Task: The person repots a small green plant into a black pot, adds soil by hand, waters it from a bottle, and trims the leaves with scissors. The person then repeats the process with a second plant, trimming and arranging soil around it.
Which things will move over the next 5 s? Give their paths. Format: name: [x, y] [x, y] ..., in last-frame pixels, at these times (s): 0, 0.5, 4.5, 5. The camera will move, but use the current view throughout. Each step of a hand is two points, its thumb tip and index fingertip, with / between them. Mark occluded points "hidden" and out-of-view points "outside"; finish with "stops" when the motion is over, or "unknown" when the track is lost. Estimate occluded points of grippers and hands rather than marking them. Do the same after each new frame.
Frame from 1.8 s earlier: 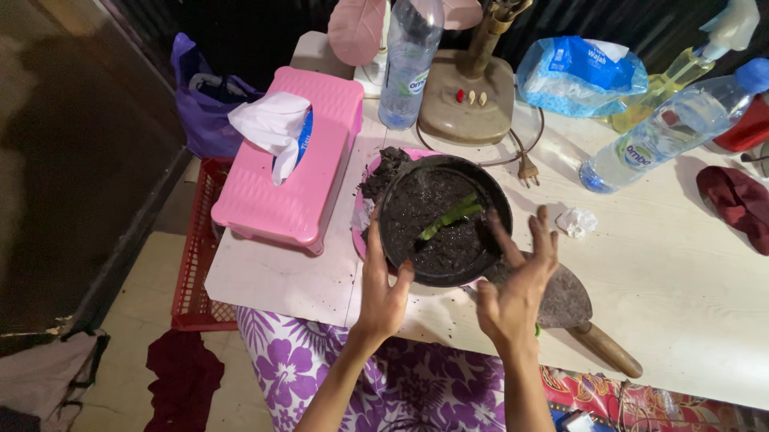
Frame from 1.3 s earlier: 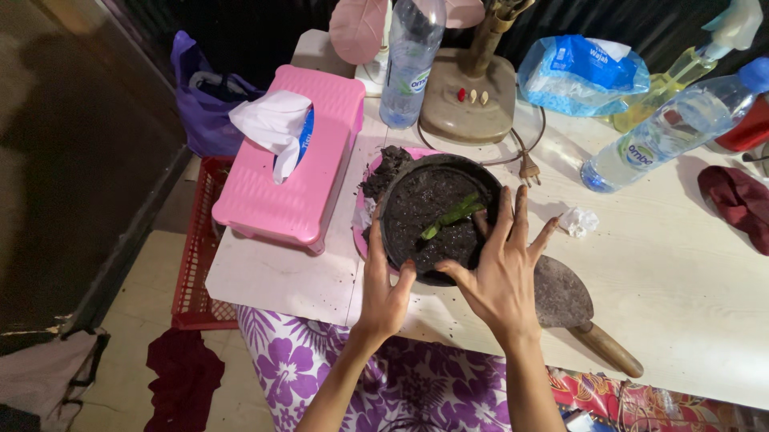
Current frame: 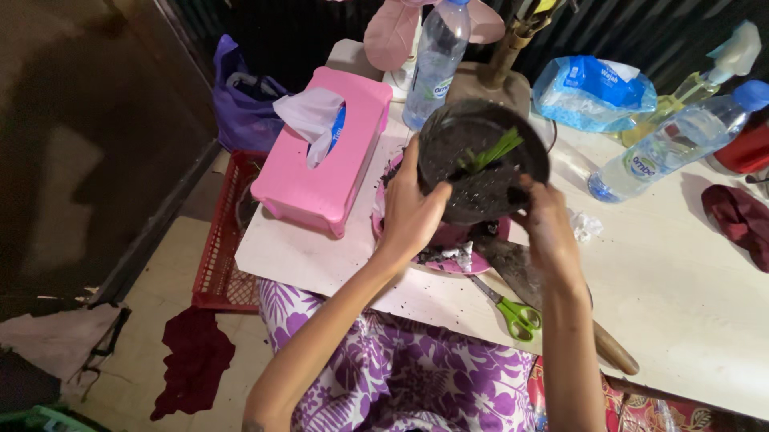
large black pot with green cutting: [483, 161] [498, 162] [243, 275] [243, 275]
left hand: [442, 189]/[419, 131] [460, 185]/[437, 129] [323, 308]/[323, 301] [326, 310]/[327, 306]
right hand: [532, 182]/[508, 185] [551, 189]/[529, 188] unknown

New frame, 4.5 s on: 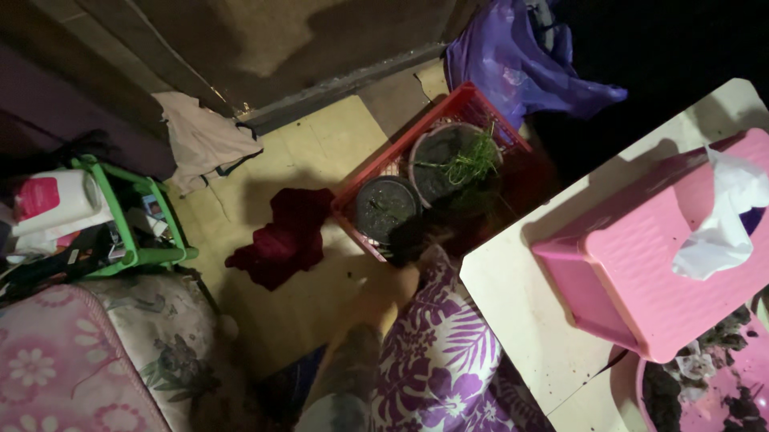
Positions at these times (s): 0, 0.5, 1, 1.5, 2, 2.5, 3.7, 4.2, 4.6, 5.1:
small brown pot with green plant: hidden [407, 243] [407, 244] [312, 271] [396, 301] [708, 408] outside outside outside outside
left hand: [405, 293]/[407, 284] [406, 296]/[407, 291] [357, 290]/[356, 287] [316, 269]/[311, 269] [398, 273]/[408, 255] [673, 406]/[689, 401] outside outside outside outside

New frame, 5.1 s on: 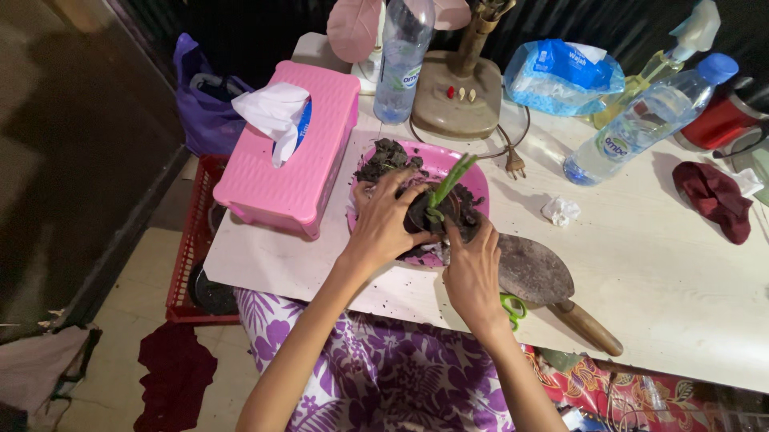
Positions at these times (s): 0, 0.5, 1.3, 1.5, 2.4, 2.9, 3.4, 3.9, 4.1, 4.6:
crumpled white tissue: [560, 210] [560, 210] [560, 210] [560, 210] [560, 210] [556, 206] [426, 258] [420, 255] stops
left hand: [438, 242]/[425, 187] [430, 234]/[422, 186] [428, 237]/[416, 203] [419, 240]/[417, 202] [419, 274]/[419, 254] [384, 287]/[380, 272] [411, 266]/[408, 246] [401, 262]/[397, 248] [404, 262]/[402, 240] [407, 258]/[411, 240]
right hand: [461, 265]/[451, 215] [460, 252]/[454, 199] [472, 239]/[457, 198] [484, 242]/[480, 219] [482, 239]/[486, 221] [561, 215]/[564, 203] [435, 288]/[439, 255] [429, 263]/[432, 243] [423, 262]/[424, 253] [430, 263]/[428, 249]

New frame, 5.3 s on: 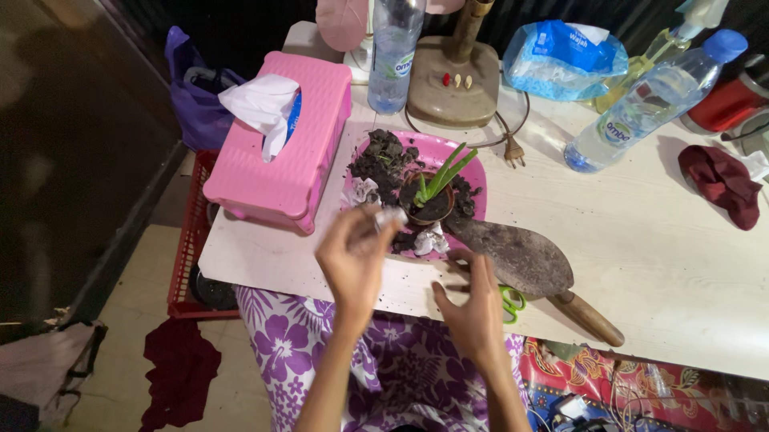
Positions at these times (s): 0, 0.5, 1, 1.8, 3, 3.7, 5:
small brown pot with green plant: [427, 198] [427, 198] [427, 198] [427, 198] [421, 183] [422, 186] [429, 189]
crumpled white tissue: [389, 218] [432, 153] stops
green-handled scissors: [505, 299] [505, 299] [485, 290] [453, 265] [464, 166] [471, 162] [476, 158]
left hand: [390, 220]/[383, 207] [360, 206]/[354, 183] [365, 239]/[352, 217] [373, 233]/[357, 214] [440, 230]/[389, 173] [448, 220]/[405, 168] [454, 222]/[412, 174]
right hand: [437, 285]/[452, 260] [477, 309]/[501, 290] [488, 306]/[514, 291] [475, 279]/[476, 268] [474, 190]/[492, 177] [487, 177]/[505, 164] [488, 170]/[500, 155]

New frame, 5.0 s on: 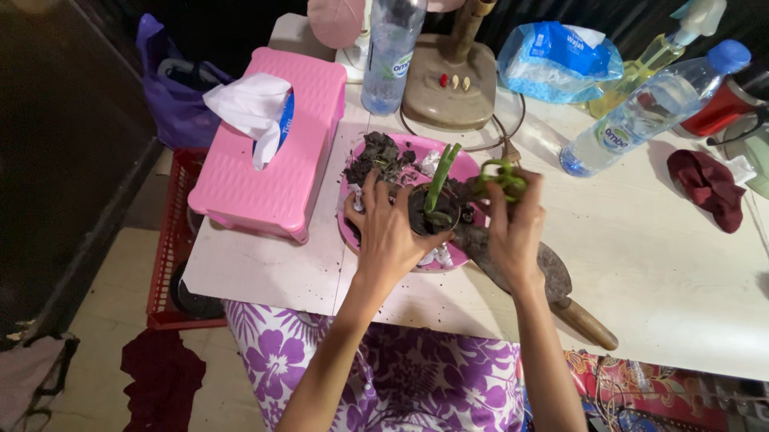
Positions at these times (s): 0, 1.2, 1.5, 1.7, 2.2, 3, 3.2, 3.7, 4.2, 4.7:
green-handled scissors: [490, 186] [497, 219] [480, 213] [479, 198] [483, 198] [478, 197] [486, 203] [498, 204] [490, 207] [500, 214]
left hand: [454, 240]/[410, 189] [451, 248]/[409, 189] [451, 249]/[409, 193] [451, 248]/[411, 192] [448, 245]/[411, 188] [446, 248]/[417, 186] stops
right hand: [491, 188]/[503, 172] [496, 217]/[508, 207] [484, 211]/[497, 197] [484, 205]/[499, 189] [487, 198]/[501, 183] [487, 197]/[499, 184] [490, 204]/[505, 190] [501, 203]/[517, 190] [495, 209]/[509, 196] [502, 215]/[516, 204]

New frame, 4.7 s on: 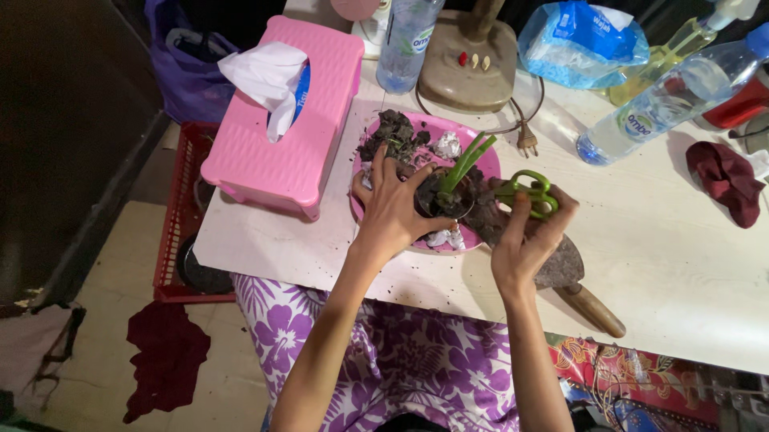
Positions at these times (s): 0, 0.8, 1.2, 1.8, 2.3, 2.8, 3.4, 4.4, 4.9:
green-handled scissors: [514, 196] [493, 193] [494, 193] [496, 186] [475, 193] [487, 186] [517, 181] [492, 245] [470, 260]
right hand: [516, 196]/[531, 186] [501, 193]/[513, 180] [498, 192]/[511, 178] [497, 187]/[511, 172] [484, 198]/[495, 183] [492, 190]/[504, 177] [528, 169]/[539, 166] [491, 236]/[511, 239] [480, 287]/[480, 289]

